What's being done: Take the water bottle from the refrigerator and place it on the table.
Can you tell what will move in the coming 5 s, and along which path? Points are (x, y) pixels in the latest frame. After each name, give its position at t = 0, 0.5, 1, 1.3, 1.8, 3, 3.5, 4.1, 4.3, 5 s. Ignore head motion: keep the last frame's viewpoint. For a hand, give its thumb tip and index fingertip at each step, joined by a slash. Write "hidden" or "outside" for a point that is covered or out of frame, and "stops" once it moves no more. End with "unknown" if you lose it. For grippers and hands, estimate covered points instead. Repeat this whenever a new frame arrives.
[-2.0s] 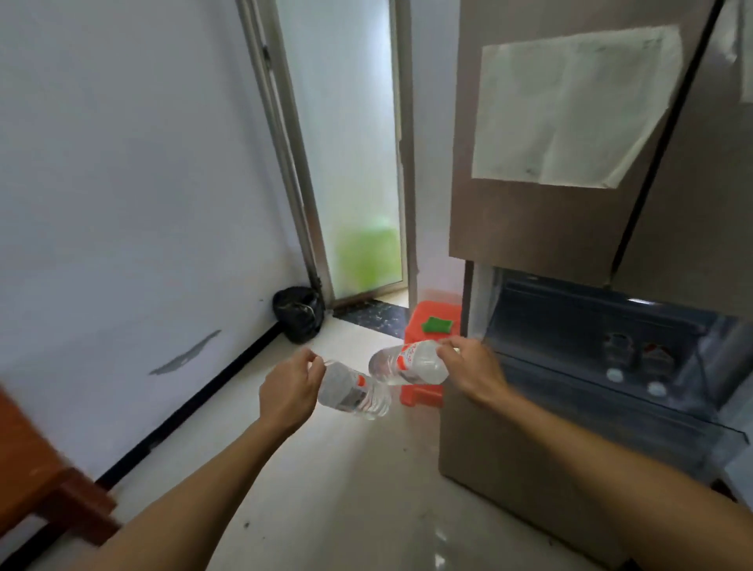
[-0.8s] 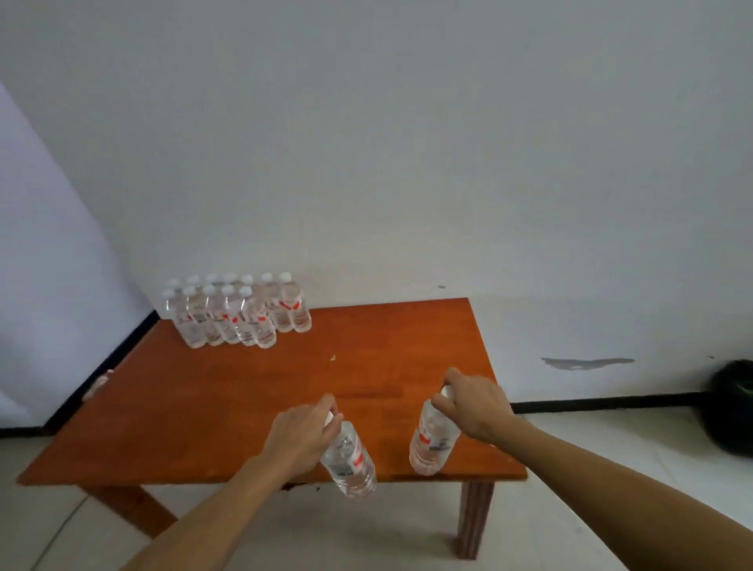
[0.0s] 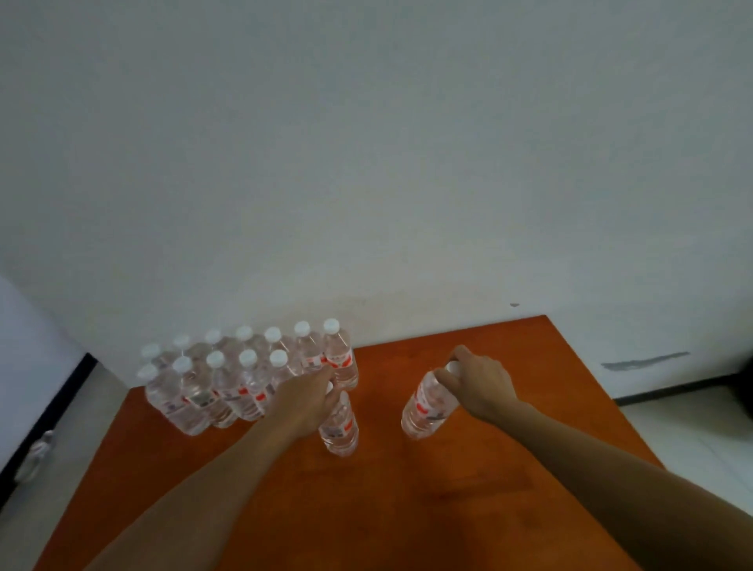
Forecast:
clear water bottle with red label: (338, 421) (332, 389) (333, 389) (331, 391) (331, 373) stops
clear water bottle with red label: (429, 404) (386, 356) (372, 350) (372, 339) stops
left hand: (344, 378)/(339, 369) (330, 339)/(327, 331) (325, 343)/(320, 327) (317, 346)/(316, 338) (448, 427)/(446, 423) unknown
right hand: (435, 366)/(450, 362) (374, 315)/(388, 315) (347, 310)/(363, 313) (369, 329)/(386, 325) (537, 460)/(550, 470) unknown

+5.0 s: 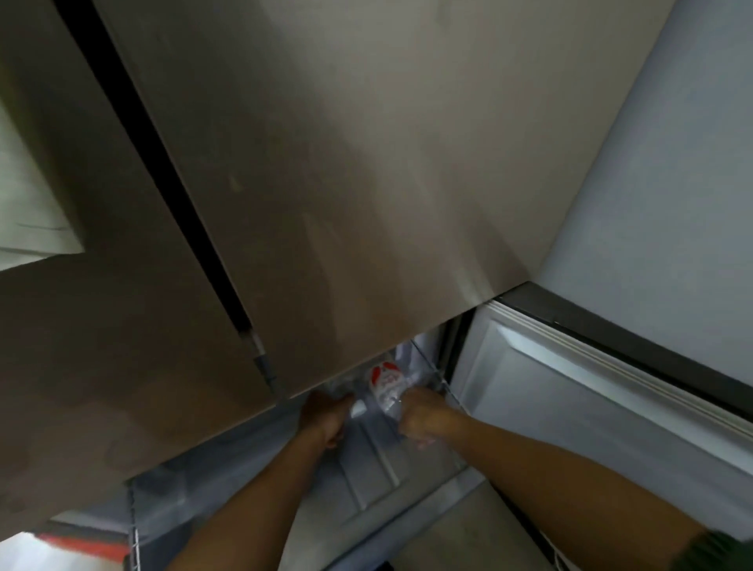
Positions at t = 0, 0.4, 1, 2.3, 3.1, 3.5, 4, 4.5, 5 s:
clear water bottle with red label: (344, 393) (337, 388) (311, 396) hidden hidden hidden hidden hidden hidden
clear water bottle with red label: (389, 386) (404, 391) (388, 383) hidden hidden hidden hidden hidden hidden
left hand: (356, 392)/(344, 413) (349, 413)/(334, 427) (271, 404)/(285, 421) unknown
right hand: (407, 426)/(410, 422) (406, 410)/(420, 429) (424, 372)/(428, 387) unknown

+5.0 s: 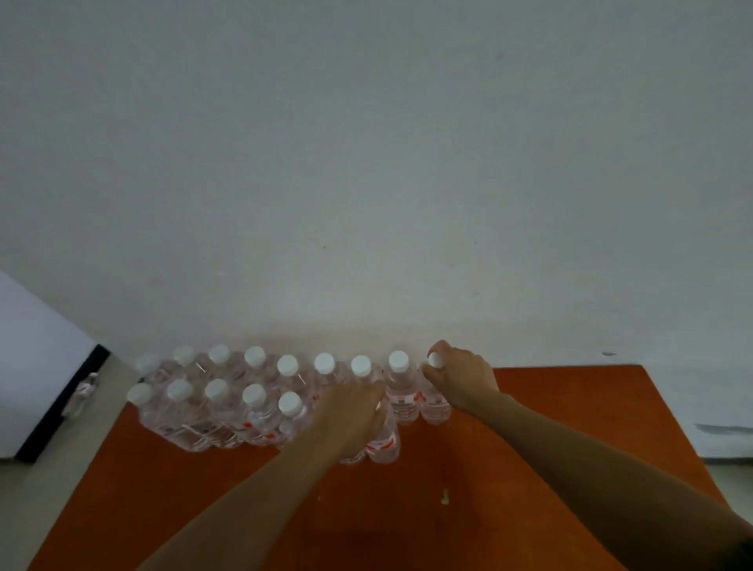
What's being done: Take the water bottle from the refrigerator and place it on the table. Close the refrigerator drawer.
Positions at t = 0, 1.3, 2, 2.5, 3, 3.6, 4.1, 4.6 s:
left hand: (388, 399)/(384, 384) outside unknown

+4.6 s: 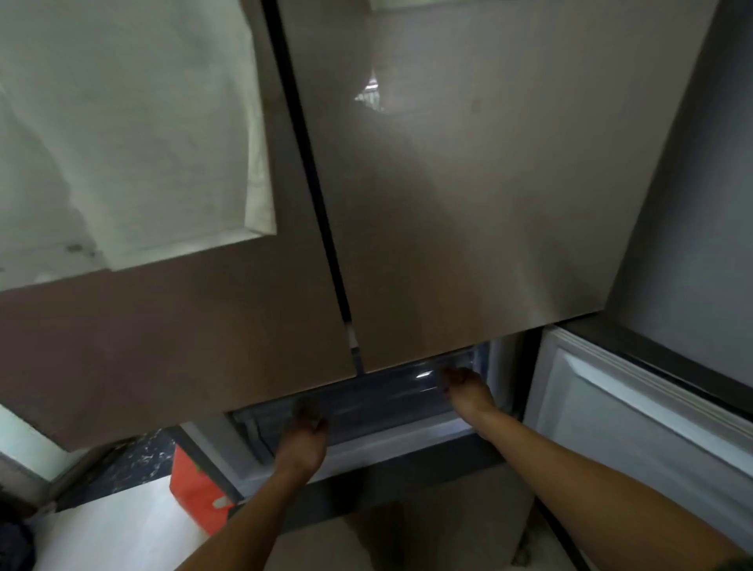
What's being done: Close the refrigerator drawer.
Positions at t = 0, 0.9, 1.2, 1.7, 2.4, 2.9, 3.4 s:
refrigerator compartment door with white lining: (653, 436) outside outside outside (412, 459) (408, 436) (402, 441)
left hand: (319, 420)/(318, 425) outside outside unknown
right hand: (443, 370)/(436, 386) outside outside outside outside/(264, 522) (271, 510)/(264, 424) (222, 464)/(240, 401)

